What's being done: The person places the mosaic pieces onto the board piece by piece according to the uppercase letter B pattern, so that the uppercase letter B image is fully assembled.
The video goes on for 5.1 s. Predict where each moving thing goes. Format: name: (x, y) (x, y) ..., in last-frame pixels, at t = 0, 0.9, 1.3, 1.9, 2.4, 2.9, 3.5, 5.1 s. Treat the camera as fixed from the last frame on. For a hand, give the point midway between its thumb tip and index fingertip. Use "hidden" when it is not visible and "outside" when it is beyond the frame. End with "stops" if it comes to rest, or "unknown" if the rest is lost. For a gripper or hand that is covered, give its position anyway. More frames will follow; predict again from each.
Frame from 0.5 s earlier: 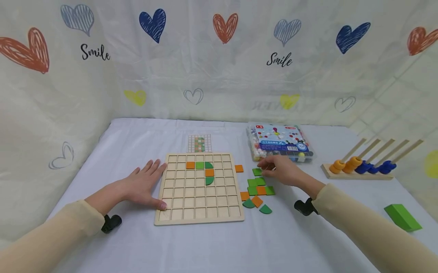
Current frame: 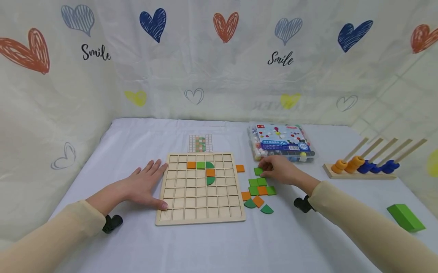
light green square tile: (258, 171) (220, 174) (204, 177) (201, 181) stops
right hand: (265, 173) (227, 175) (211, 179) (207, 184) (206, 184) (207, 182) (247, 168) (266, 178)

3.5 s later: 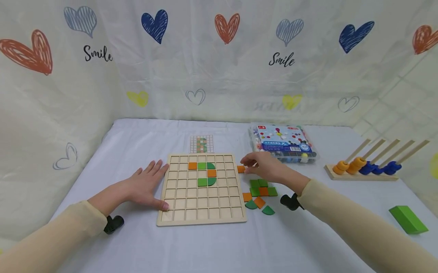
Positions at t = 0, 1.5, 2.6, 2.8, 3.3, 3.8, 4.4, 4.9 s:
light green square tile: (263, 183) (260, 177) (214, 169) (203, 170) (193, 172) stops
right hand: (248, 169) (267, 179) (221, 171) (210, 172) (199, 176) stops

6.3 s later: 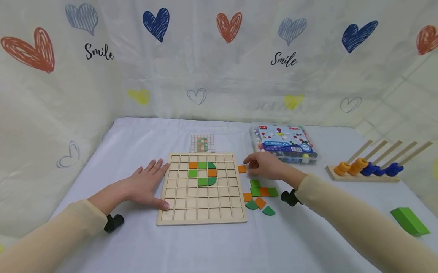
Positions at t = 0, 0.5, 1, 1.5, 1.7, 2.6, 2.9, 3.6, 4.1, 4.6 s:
orange square tile: (242, 169) (241, 170) (236, 168) (202, 174) (193, 178) (190, 182) stops
right hand: (251, 169) (248, 172) (242, 170) (208, 177) (200, 181) (197, 186) (197, 185) (203, 178) (246, 171) (266, 174)

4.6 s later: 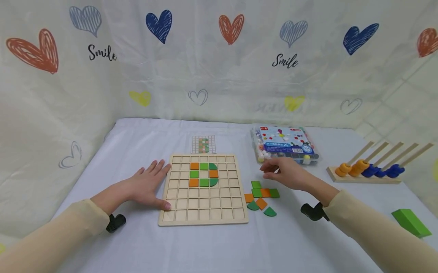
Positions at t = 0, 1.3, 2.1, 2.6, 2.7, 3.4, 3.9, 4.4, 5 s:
light green square tile: (274, 193) (273, 185) (222, 182) (204, 188) (200, 192) (193, 193) (192, 193) (197, 186) (193, 193)
right hand: (267, 175) (277, 186) (229, 184) (210, 191) (206, 193) (198, 196) (198, 196) (202, 190) (198, 196)

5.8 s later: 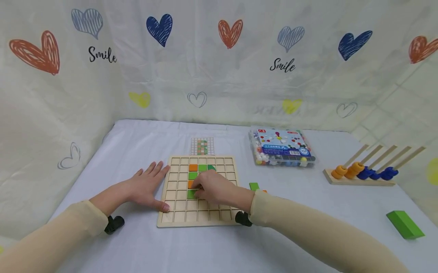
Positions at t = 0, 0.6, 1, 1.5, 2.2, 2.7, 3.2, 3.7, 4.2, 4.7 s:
orange square tile: (263, 193) (263, 193) (263, 193) (264, 195) (253, 185) (218, 188) (207, 190) (203, 193) stops
right hand: (199, 193) (246, 177) (269, 188) (268, 197) (259, 189) (225, 191) (212, 193) (208, 195) stops

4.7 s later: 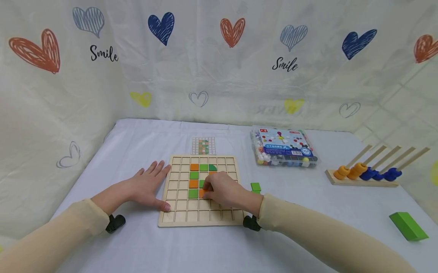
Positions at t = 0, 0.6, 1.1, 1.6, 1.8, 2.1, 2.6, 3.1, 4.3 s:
dark green quarter-circle tile: (252, 208) (252, 208) (252, 208) (252, 208) (252, 208) (250, 208) (250, 208) (245, 194) (223, 180)
right hand: (208, 196) (210, 194) (251, 178) (263, 197) (259, 205) (256, 211) (256, 212) (250, 198) (230, 182)

